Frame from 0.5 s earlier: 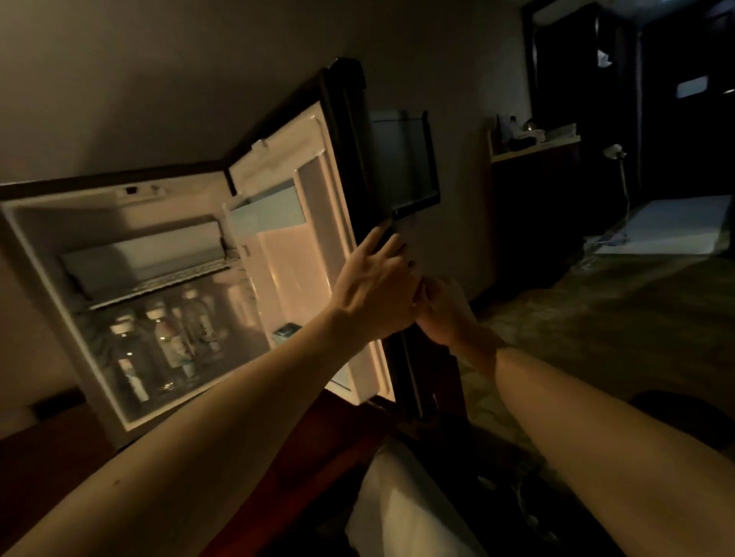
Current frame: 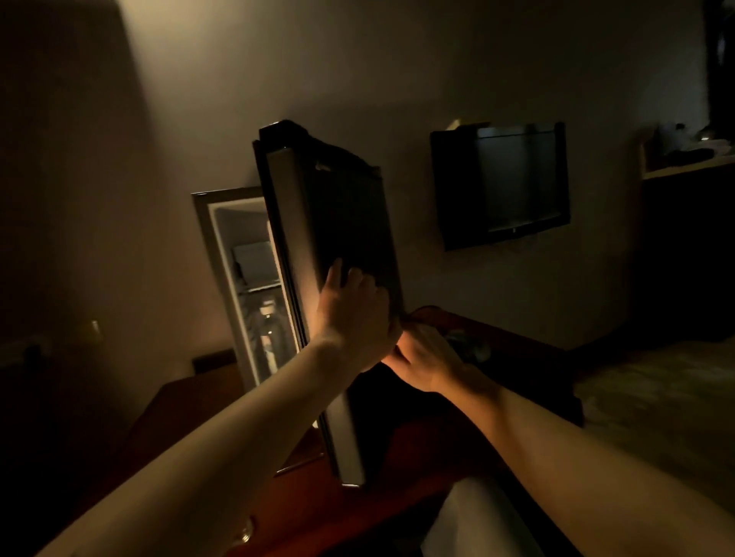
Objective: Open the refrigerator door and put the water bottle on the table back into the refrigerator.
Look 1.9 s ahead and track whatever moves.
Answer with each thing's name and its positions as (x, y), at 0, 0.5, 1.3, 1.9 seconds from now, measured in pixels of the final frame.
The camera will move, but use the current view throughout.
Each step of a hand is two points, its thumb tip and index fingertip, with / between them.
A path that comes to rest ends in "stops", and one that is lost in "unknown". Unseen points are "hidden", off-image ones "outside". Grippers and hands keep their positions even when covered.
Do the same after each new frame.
mini refrigerator door: (335, 287) (309, 285) (312, 271) (315, 272)
left hand: (403, 314)/(369, 299) (313, 375)/(296, 352) (323, 377)/(302, 348) (328, 376)/(312, 358)
right hand: (375, 340)/(379, 337) (332, 359)/(336, 341) (317, 363)/(319, 334) (328, 358)/(328, 335)

